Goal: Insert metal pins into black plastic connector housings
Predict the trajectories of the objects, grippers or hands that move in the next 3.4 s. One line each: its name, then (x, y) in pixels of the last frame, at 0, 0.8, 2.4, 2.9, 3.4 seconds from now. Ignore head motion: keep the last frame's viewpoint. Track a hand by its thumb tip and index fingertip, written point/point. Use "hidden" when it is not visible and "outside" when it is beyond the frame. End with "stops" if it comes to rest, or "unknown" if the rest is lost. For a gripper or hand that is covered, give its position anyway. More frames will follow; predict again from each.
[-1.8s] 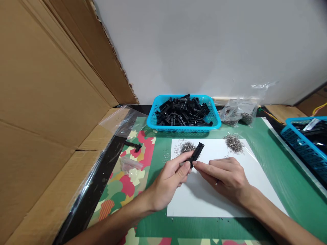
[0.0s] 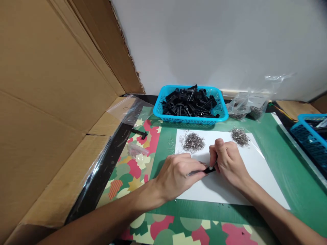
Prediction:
left hand: (206, 172)/(207, 171) (197, 167)/(202, 175) unknown
right hand: (217, 139)/(212, 169) (206, 143)/(210, 171) outside (218, 129)/(216, 134) (231, 149)/(228, 148)

